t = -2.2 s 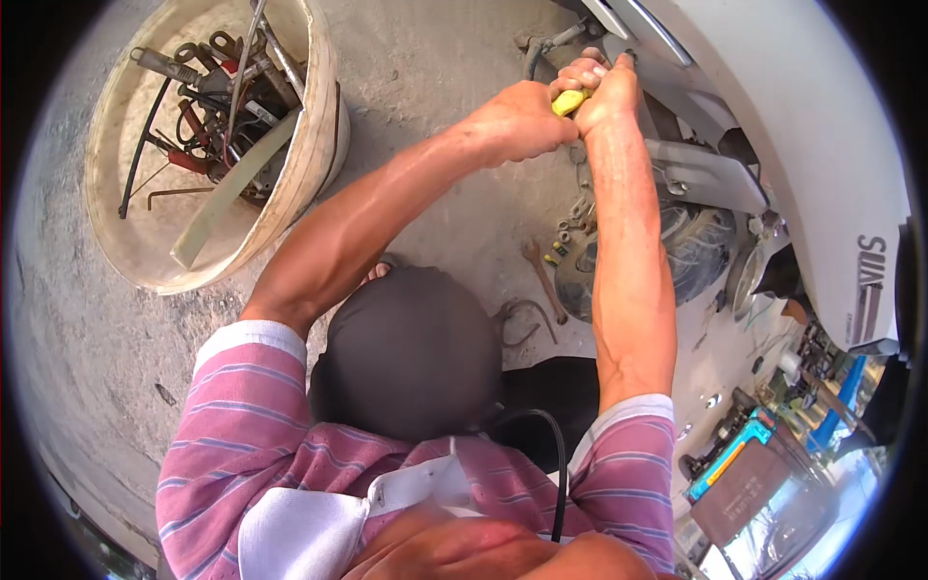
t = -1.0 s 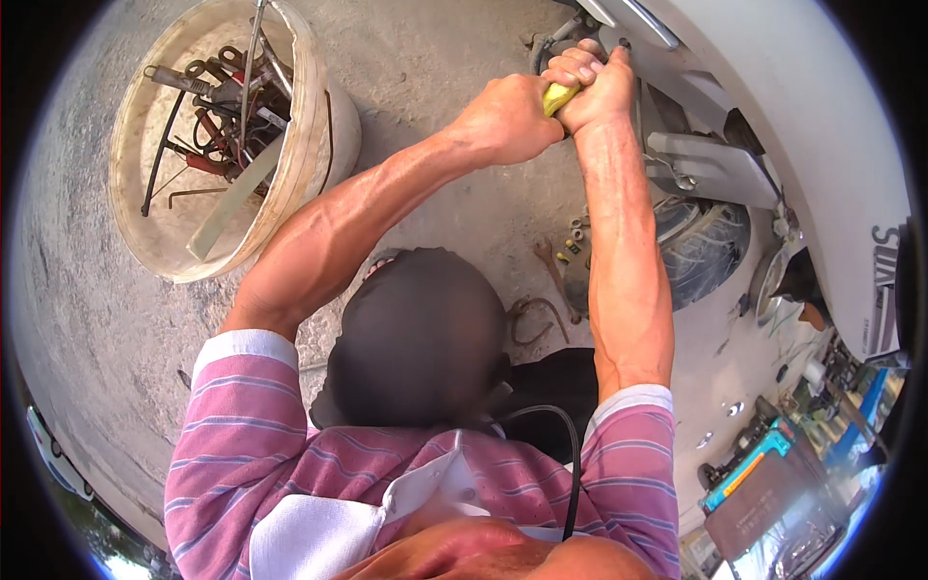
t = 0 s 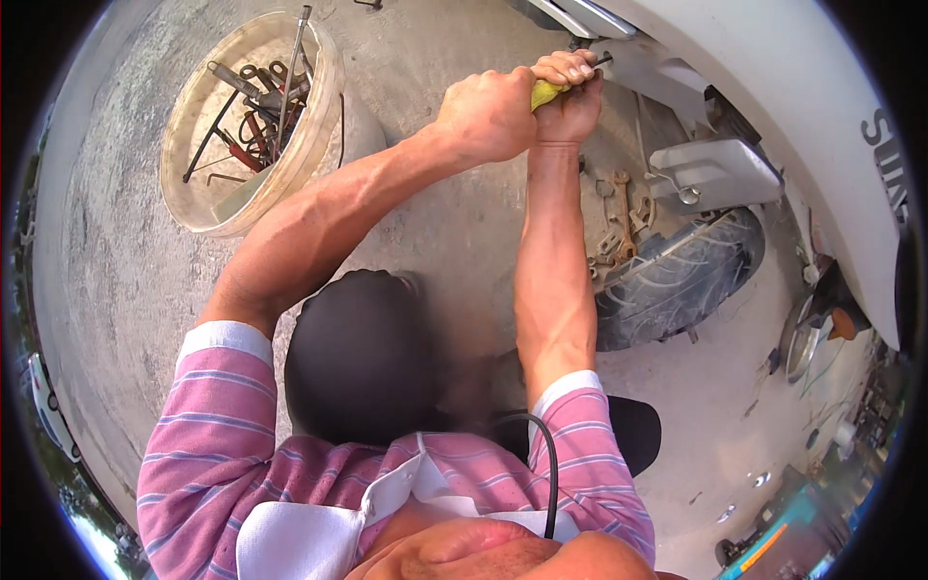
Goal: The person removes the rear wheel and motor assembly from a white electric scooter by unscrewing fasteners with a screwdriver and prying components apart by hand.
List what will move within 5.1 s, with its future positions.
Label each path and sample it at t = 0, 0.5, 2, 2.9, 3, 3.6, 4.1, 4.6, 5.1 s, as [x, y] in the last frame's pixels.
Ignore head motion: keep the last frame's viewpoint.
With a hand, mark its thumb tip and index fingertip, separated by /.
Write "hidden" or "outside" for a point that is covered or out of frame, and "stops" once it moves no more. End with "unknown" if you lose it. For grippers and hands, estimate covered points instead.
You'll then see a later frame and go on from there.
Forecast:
yellow-handled screwdriver: [548, 90] [556, 116] [529, 64] [497, 47] [498, 45] [492, 27] [502, 48] [487, 28] [508, 51]
left hand: [517, 112]/[515, 93] [558, 149]/[549, 142] [524, 85]/[498, 63] [494, 70]/[477, 56] [486, 69]/[472, 64] [497, 44]/[471, 25] [501, 52]/[488, 60] [486, 39]/[476, 13] [502, 72]/[486, 70]
right hand: [604, 62]/[594, 58] [608, 75]/[566, 78] [738, 338]/[716, 315] [798, 332]/[778, 313] [799, 326]/[781, 315] [798, 317]/[778, 292] [810, 321]/[791, 302] [805, 309]/[784, 289] [816, 309]/[797, 291]

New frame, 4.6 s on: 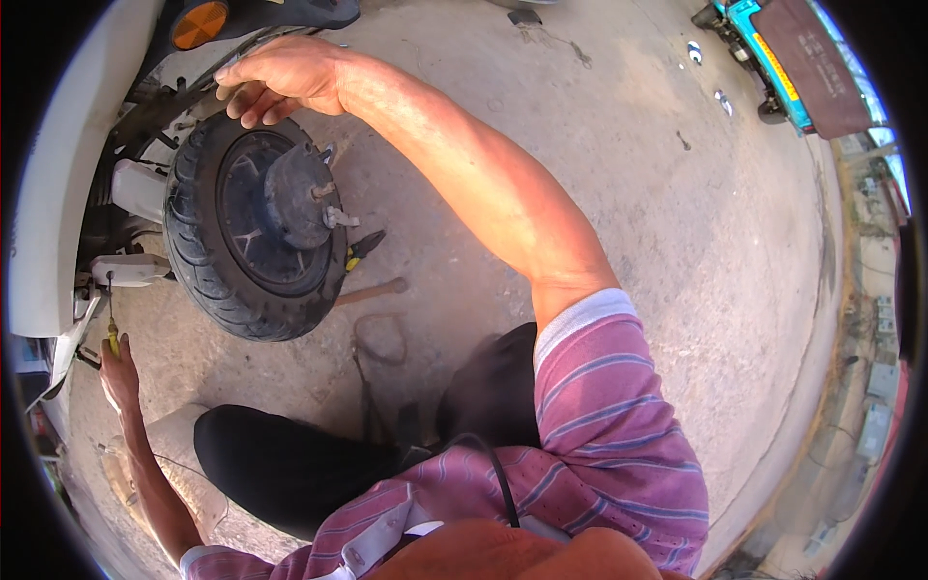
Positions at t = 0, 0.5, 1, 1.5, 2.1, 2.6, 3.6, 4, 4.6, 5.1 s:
yellow-handled screwdriver: [113, 333] [124, 327] [113, 334] [125, 325] [121, 310] [118, 322] [141, 315] [134, 329] [133, 327] [131, 320]
left hand: [118, 339]/[106, 337] [136, 333]/[136, 343] [120, 337]/[117, 349] [137, 330]/[139, 341] [139, 324]/[134, 332] [130, 329]/[122, 341] [136, 309]/[150, 306] [121, 312]/[139, 318] [121, 309]/[138, 328] [120, 302]/[136, 309]
right hand: [219, 79]/[225, 101] [231, 51]/[228, 79] [249, 47]/[247, 72] [263, 49]/[260, 73] [307, 26]/[293, 49] [255, 55]/[250, 78] [148, 327]/[171, 342] [140, 314]/[133, 347] [124, 308]/[126, 337] [132, 316]/[120, 337]

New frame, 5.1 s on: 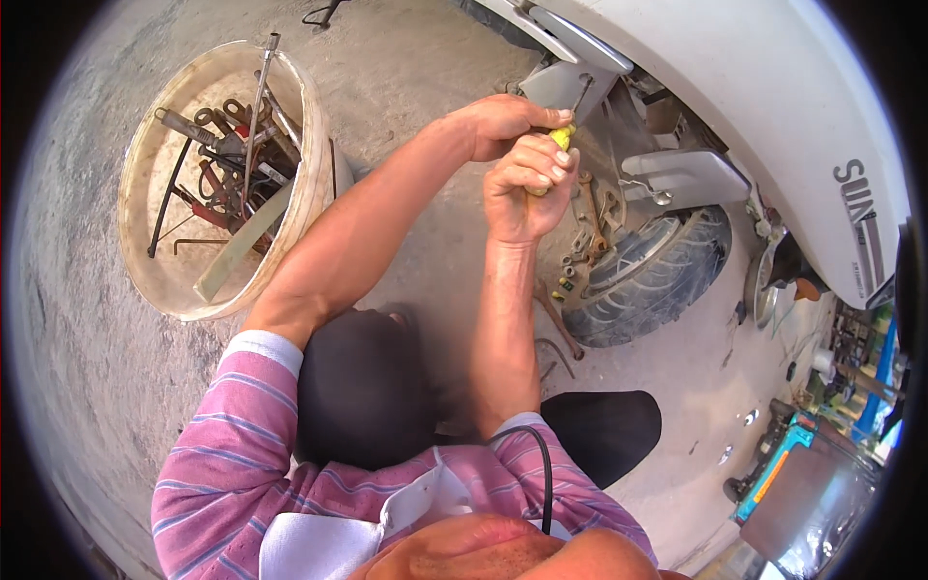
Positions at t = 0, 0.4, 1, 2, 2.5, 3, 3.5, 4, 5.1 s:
yellow-handled screwdriver: [563, 136] [559, 141] [569, 128] [555, 123] [540, 120] [556, 125] [542, 117] [520, 105] [522, 104]
left hand: [569, 106]/[562, 133] [572, 111]/[564, 138] [574, 108]/[567, 129] [562, 95]/[544, 122] [547, 89]/[567, 124] [556, 91]/[582, 128] [527, 79]/[520, 90] [506, 136]/[500, 104] [519, 133]/[499, 130]
right hand: [577, 147]/[565, 135] [574, 127]/[545, 140] [577, 139]/[575, 134] [565, 126]/[548, 124] [558, 110]/[543, 86] [570, 120]/[545, 121] [567, 103]/[524, 99] [541, 88]/[486, 90] [542, 101]/[510, 99]

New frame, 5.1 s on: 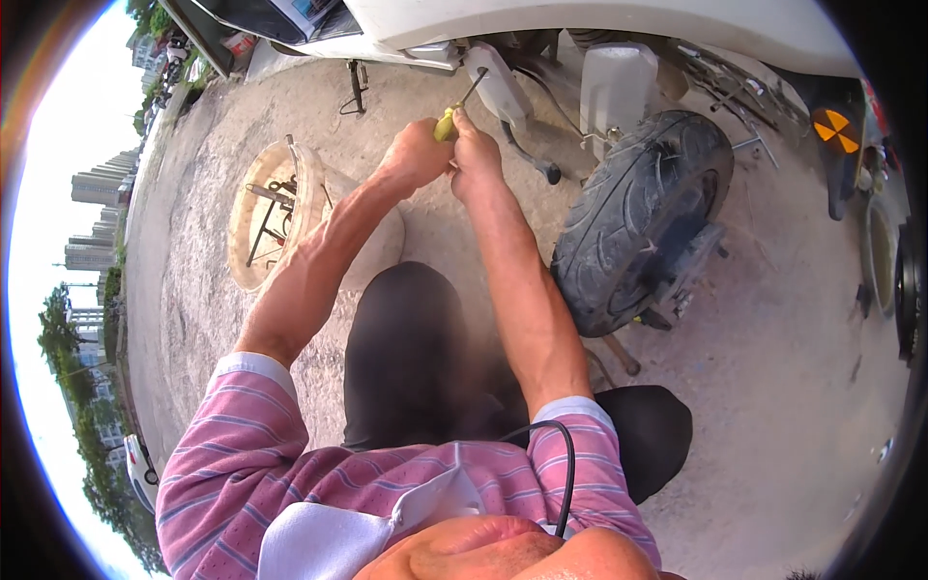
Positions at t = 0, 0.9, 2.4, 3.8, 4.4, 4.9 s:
yellow-handled screwdriver: [450, 117] [455, 110] [441, 112] [434, 109] [441, 124] [432, 107]
left hand: [454, 140]/[441, 144] [455, 137]/[452, 143] [451, 122]/[424, 131] [436, 121]/[429, 127] [430, 115]/[444, 139] [437, 124]/[420, 111]
right hand: [463, 108]/[446, 118] [466, 112]/[451, 119] [649, 104]/[648, 101] [657, 105]/[655, 100] stops

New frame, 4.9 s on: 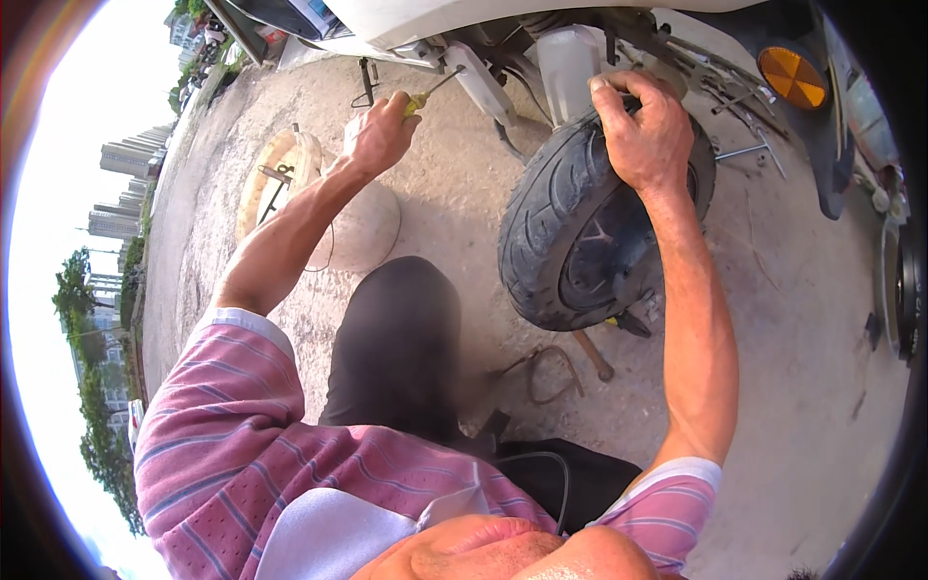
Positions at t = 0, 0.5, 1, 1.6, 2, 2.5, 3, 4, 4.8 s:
yellow-handled screwdriver: [415, 103] [425, 118] [422, 108] [437, 113] [428, 109] [434, 110] [429, 112] [424, 120] [429, 120]
left hand: [418, 118]/[405, 106] [424, 111]/[432, 128] [425, 115]/[414, 111] [448, 132]/[429, 134] [440, 124]/[430, 133] [440, 119]/[440, 123] [425, 109]/[430, 124] [420, 111]/[437, 132] [427, 108]/[435, 130]

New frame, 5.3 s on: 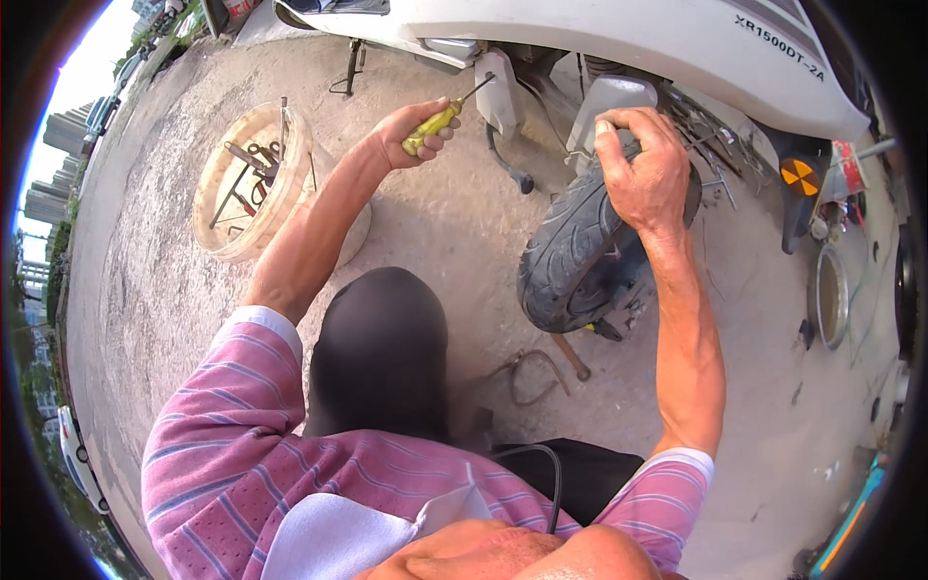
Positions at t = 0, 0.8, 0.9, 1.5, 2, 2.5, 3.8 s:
yellow-handled screwdriver: [445, 116] [471, 133] [469, 134] [460, 127] [456, 123] [461, 126] [453, 121]
left hand: [449, 100]/[456, 119] [474, 115]/[479, 134] [463, 125]/[470, 138] [444, 159]/[439, 126] [412, 136]/[440, 155] [440, 141]/[441, 141] [426, 127]/[440, 138]
right hand: [602, 127]/[606, 124] [461, 136]/[448, 139] [455, 135]/[453, 143] [455, 111]/[452, 123] [461, 120]/[451, 126] [456, 112]/[454, 124] [455, 114]/[449, 121]

